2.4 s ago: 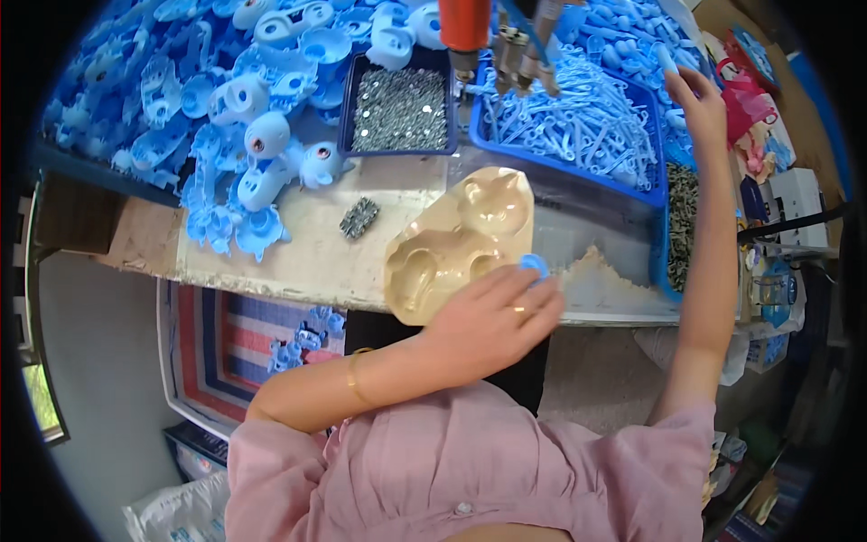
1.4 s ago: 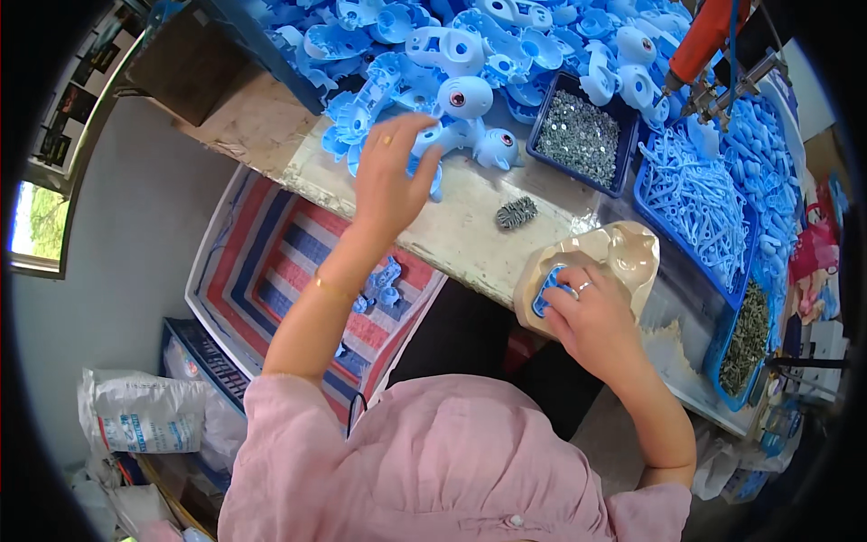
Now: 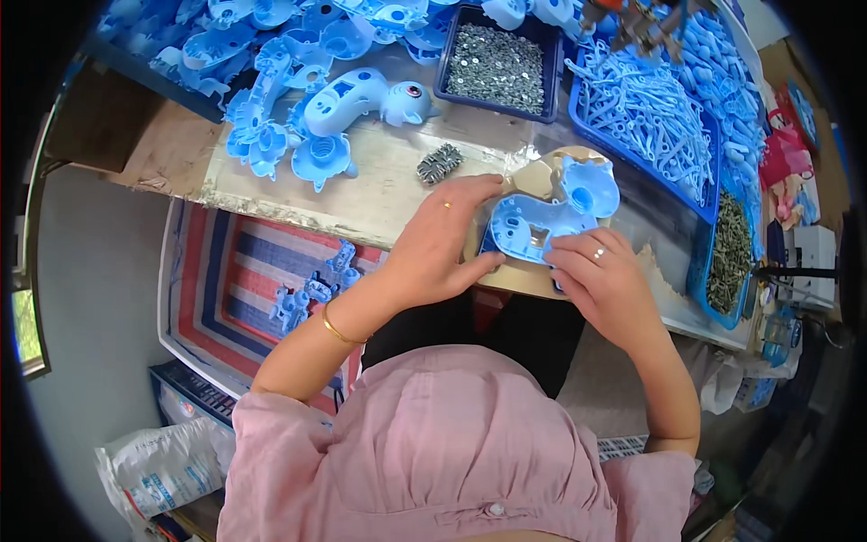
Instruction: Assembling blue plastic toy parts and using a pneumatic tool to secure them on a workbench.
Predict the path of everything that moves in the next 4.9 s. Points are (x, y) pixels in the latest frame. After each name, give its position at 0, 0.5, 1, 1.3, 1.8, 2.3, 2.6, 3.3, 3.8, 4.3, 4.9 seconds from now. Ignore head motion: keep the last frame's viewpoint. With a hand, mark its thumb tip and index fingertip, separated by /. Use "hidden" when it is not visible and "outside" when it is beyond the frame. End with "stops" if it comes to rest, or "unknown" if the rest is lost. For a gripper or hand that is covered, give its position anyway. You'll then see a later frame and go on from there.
thin blue plastic link rod: hidden hidden hidden (689, 141) (566, 195) (582, 212) (580, 218) (597, 234) (574, 229) (554, 222) (532, 223)
small metal spring: hidden hidden hidden hidden hidden hidden hidden (633, 226) (598, 238) (594, 221) (563, 236)
left hand: (496, 257)/(498, 186) (500, 257)/(515, 186) (511, 247)/(531, 204) (512, 245)/(531, 202) (577, 181)/(582, 178) (581, 210)/(582, 208) (581, 221)/(581, 220) (598, 236)/(586, 227) (582, 236)/(565, 214) (544, 246)/(550, 200) (510, 228)/(515, 207)
right hand: (563, 276)/(555, 259) (560, 271)/(528, 242) (678, 142)/(683, 133) (692, 134)/(696, 138) (609, 251)/(615, 236) (721, 225)/(728, 219) (724, 226)/(729, 220) (644, 212)/(637, 213) (599, 222)/(598, 230) (588, 232)/(591, 214) (566, 234)/(566, 219)

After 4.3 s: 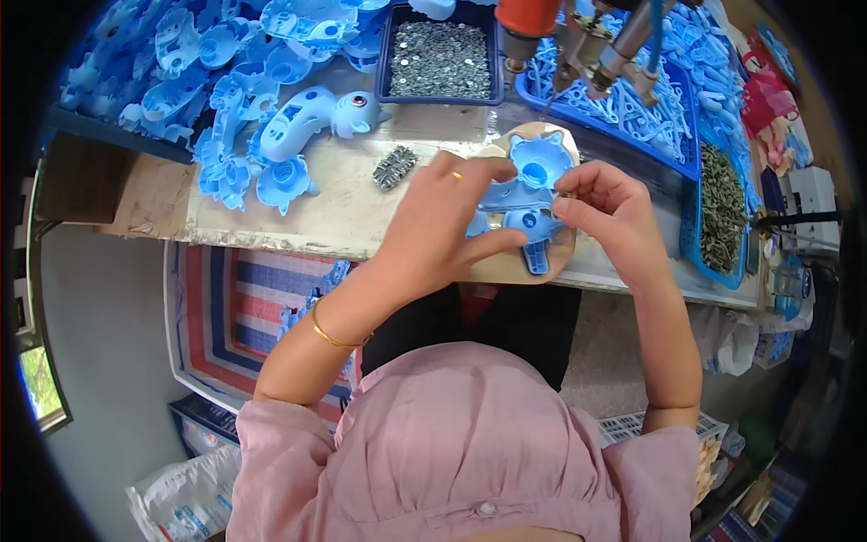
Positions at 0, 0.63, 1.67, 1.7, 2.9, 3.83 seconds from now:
blue toy animal body shell: (522, 198) (513, 203) (503, 205) (503, 205) (503, 205) (500, 212)
thin blue plastic link rod: (515, 206) (497, 211) stops
small metal spring: (557, 198) (532, 219) (522, 220) stops
orange power screwdriver: hidden hidden outside outside (627, 15) (606, 39)
left hand: (509, 232)/(506, 184) (475, 220)/(475, 197) (441, 98)/(431, 91) (438, 89)/(428, 81) (507, 192)/(490, 170) (493, 223)/(479, 155)
right hand: (553, 210)/(555, 191) (536, 216)/(534, 200) unknown

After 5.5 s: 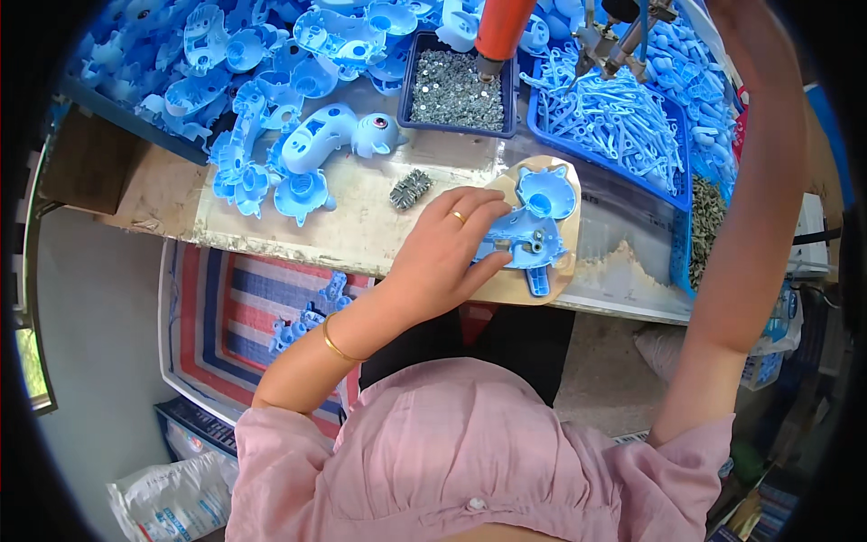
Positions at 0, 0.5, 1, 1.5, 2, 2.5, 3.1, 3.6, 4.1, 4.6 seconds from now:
blue toy animal body shell: (526, 230) (533, 229) (531, 229) (527, 227) (339, 300) hidden hidden hidden hidden hidden
small blue toy leg: (538, 280) (538, 280) (538, 280) (538, 280) (312, 387) hidden hidden hidden hidden hidden
small blue toy leg: hidden hidden hidden hidden hidden (722, 145) (557, 269) (536, 265) hidden hidden
small blue toy leg: hidden hidden hidden hidden hidden hidden hidden (733, 127) (476, 259) (462, 257)
black and silver pneumatic screwdriver with blue hose: hidden (665, 156) (658, 170) (648, 129) (602, 10) stops
left hand: (503, 258)/(506, 210) (520, 278)/(522, 251) (522, 274)/(521, 253) (515, 275)/(519, 260) (291, 367)/(288, 342) (378, 319)/(394, 267) (543, 283)/(575, 248) (528, 302)/(540, 266) (450, 285)/(455, 273) (330, 147)/(306, 115)

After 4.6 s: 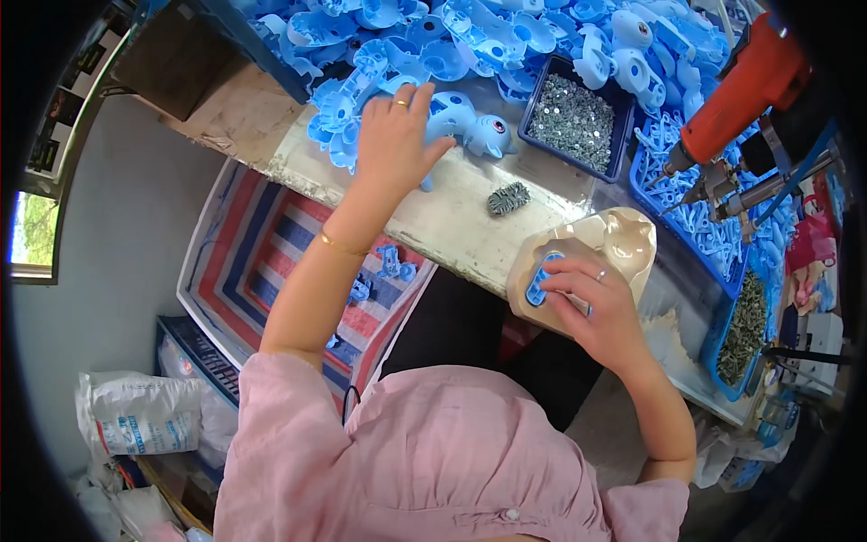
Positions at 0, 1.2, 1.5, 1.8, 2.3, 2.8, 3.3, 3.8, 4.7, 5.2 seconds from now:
blue toy animal body shell: (454, 122) (591, 261) (592, 262) (586, 270) (592, 270) (600, 265) stops
thin blue plastic link rod: hidden hidden hidden hidden (688, 223) (622, 271) (610, 265) (614, 286) (595, 287) (590, 282)
small metal spring: hidden hidden hidden hidden hidden hidden hidden (687, 292) (612, 288) (610, 290)
left hand: (443, 132)/(430, 93) (536, 298)/(567, 232) (538, 295)/(576, 232) (533, 294)/(583, 251) (537, 297)/(581, 255) (625, 272)/(630, 271) (608, 266)/(606, 267) (612, 293)/(614, 284) (599, 297)/(594, 270) (591, 299)/(601, 267)
right hand: (558, 295)/(550, 284) (584, 310)/(573, 282) (585, 315)/(572, 283) (615, 286)/(612, 267) (695, 218)/(702, 227) (638, 303)/(643, 296) (755, 341)/(757, 338) (691, 301)/(691, 280) (619, 288)/(616, 289) (618, 292)/(620, 276)

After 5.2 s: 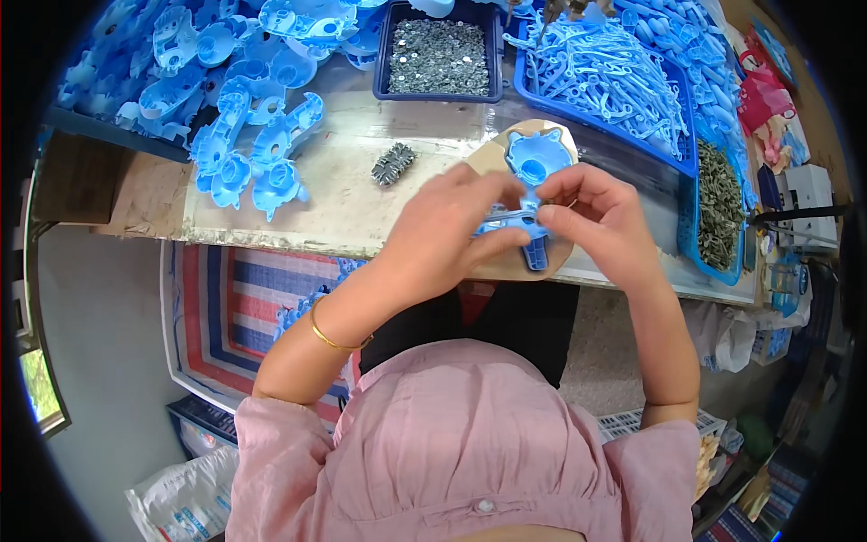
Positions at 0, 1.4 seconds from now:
left hand: (514, 234)/(513, 196) (475, 214)/(476, 196)

